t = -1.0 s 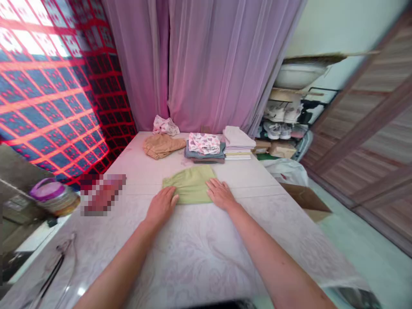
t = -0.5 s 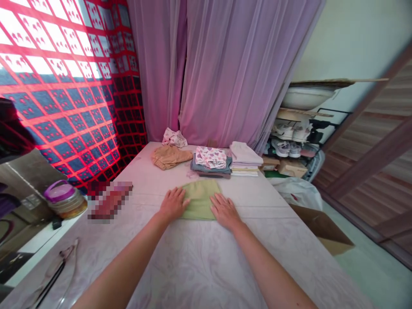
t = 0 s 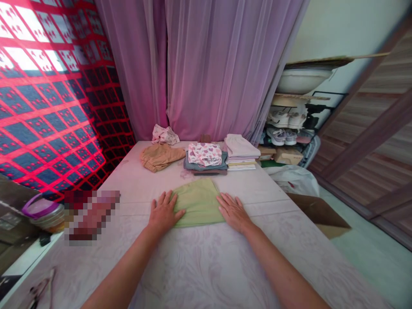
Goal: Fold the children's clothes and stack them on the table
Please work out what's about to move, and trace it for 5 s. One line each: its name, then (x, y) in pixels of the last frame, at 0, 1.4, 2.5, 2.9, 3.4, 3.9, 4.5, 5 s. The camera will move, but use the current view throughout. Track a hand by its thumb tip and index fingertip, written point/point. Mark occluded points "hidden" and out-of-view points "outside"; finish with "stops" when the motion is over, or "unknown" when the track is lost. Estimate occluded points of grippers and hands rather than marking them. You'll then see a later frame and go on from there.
left hand: (183, 210)/(177, 196) (217, 210)/(218, 205) (222, 221)/(225, 214) (222, 225)/(226, 216) (221, 226)/(226, 220) (220, 227)/(222, 222) (221, 224)/(222, 206) (221, 226)/(223, 208)
right hand: (220, 207)/(216, 197) (221, 208)/(221, 207) (228, 208)/(225, 209) (234, 205)/(232, 207) (228, 210)/(227, 211) (227, 211)/(228, 211) (236, 210)/(229, 207) (235, 211)/(229, 206)

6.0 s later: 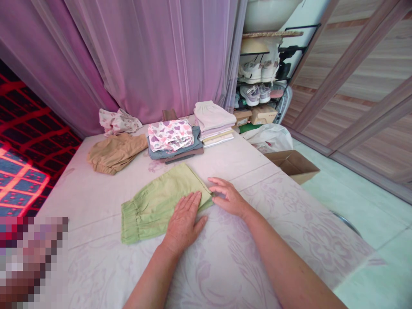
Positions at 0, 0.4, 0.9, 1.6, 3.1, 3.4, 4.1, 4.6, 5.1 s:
light green children's pants: (162, 202) (162, 200) (161, 201) (175, 200) (164, 201) stops
left hand: (204, 217)/(202, 194) (204, 217)/(201, 193) (201, 209)/(194, 193) (180, 169)/(179, 169) (212, 207)/(207, 186) (206, 201)/(204, 193) (211, 206)/(209, 198) (206, 198)/(204, 203) (204, 196)/(203, 198)
right hand: (214, 198)/(208, 194) (209, 202)/(211, 202) (210, 199)/(212, 204) (209, 198)/(212, 205) (218, 195)/(215, 196) (217, 197)/(215, 196) (223, 192)/(215, 191) (219, 197)/(210, 184) (211, 188)/(209, 184)

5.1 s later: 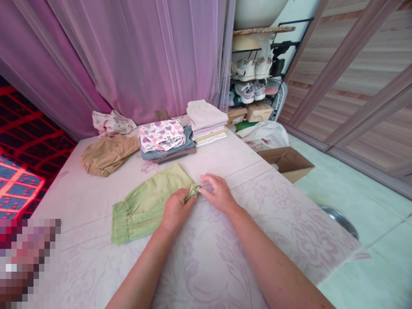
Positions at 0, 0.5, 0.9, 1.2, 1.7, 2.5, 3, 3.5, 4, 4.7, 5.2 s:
light green children's pants: (153, 203) (153, 203) (153, 202) (152, 203) (138, 190) (172, 190) (171, 205) (175, 207) (178, 213) (181, 207) (167, 200)
left hand: (194, 196)/(194, 198) (197, 199)/(196, 197) (193, 199)/(197, 196) (192, 196)/(196, 195) (116, 170)/(134, 161) (143, 160)/(145, 161) (139, 197)/(145, 193) (144, 229)/(154, 226) (172, 203)/(169, 190) (159, 205)/(157, 192) (120, 200)/(129, 192)
right hand: (201, 188)/(200, 184) (203, 193)/(200, 193) (208, 196)/(197, 182) (198, 196)/(191, 185) (187, 170)/(183, 170) (188, 153)/(184, 152) (203, 182)/(192, 183) (213, 204)/(199, 206) (176, 199)/(173, 186) (181, 195)/(180, 191) (172, 188)/(171, 187)

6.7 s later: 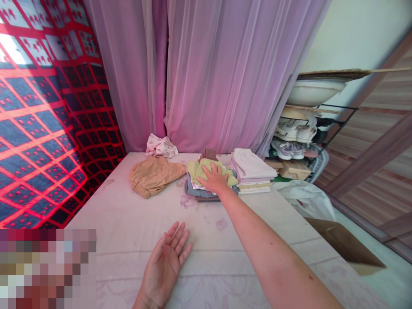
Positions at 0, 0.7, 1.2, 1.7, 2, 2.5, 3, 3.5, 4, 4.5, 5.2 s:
tan pleated skirt: (154, 175) (154, 175) (154, 175) (158, 182) (165, 213) (207, 225) (203, 225) (161, 234) (203, 284) (202, 279) (199, 245)
left hand: (167, 235)/(178, 224) (159, 231)/(167, 221) (124, 234)/(132, 221) (122, 233)/(128, 222) (119, 231)/(127, 220) (163, 233)/(155, 214) (178, 239)/(168, 223) (118, 190)/(126, 185) (194, 229)/(189, 217) (177, 238)/(176, 236) (241, 303)/(214, 245)
right hand: (198, 178)/(203, 166) (211, 175)/(215, 167) (144, 210)/(142, 202) (157, 209)/(159, 207) (201, 248)/(205, 254) (259, 246)/(258, 245) (249, 250)/(256, 226) (226, 291)/(219, 293) (257, 255)/(250, 248) (228, 219)/(229, 222) (254, 203)/(250, 201)

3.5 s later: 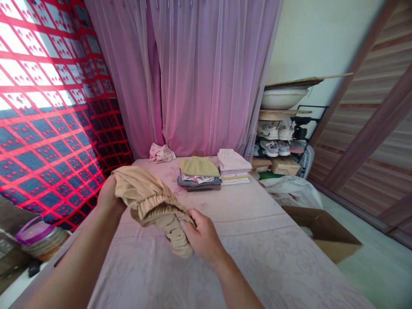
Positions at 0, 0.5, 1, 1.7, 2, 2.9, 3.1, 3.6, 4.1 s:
tan pleated skirt: (153, 203) (187, 245) (188, 245) (176, 211) (176, 184) (176, 177) (170, 213) (171, 202) (177, 173)
left hand: (127, 171)/(131, 169) (178, 204)/(175, 197) (168, 213)/(167, 212) (194, 231)/(183, 205) (191, 203)/(181, 194) (139, 169)/(154, 164) (143, 230)/(150, 234) (144, 183)/(144, 179) (144, 151)/(147, 148)
right hand: (184, 221)/(181, 224) (225, 222)/(221, 219) (206, 200)/(207, 203) (201, 174)/(201, 175) (176, 182)/(171, 174) (210, 173)/(206, 172) (205, 226)/(194, 224) (203, 178)/(202, 175) (207, 152)/(205, 148)

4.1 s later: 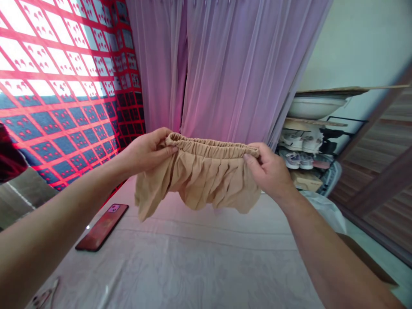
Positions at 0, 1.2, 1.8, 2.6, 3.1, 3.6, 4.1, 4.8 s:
tan pleated skirt: (201, 176) (199, 237) (199, 237) (201, 233) (200, 233) (200, 232) (209, 232) (219, 227)
left hand: (176, 151)/(177, 147) (155, 209)/(153, 207) (147, 218)/(147, 215) (141, 218)/(140, 219) (141, 212)/(141, 210) (148, 213)/(158, 213) (173, 230)/(175, 212) (186, 262)/(193, 233)
right hand: (240, 159)/(237, 155) (215, 217)/(213, 211) (188, 220)/(182, 218) (171, 244)/(170, 230) (174, 231)/(168, 226) (160, 224)/(166, 210) (197, 237)/(194, 216) (180, 195)/(183, 194)

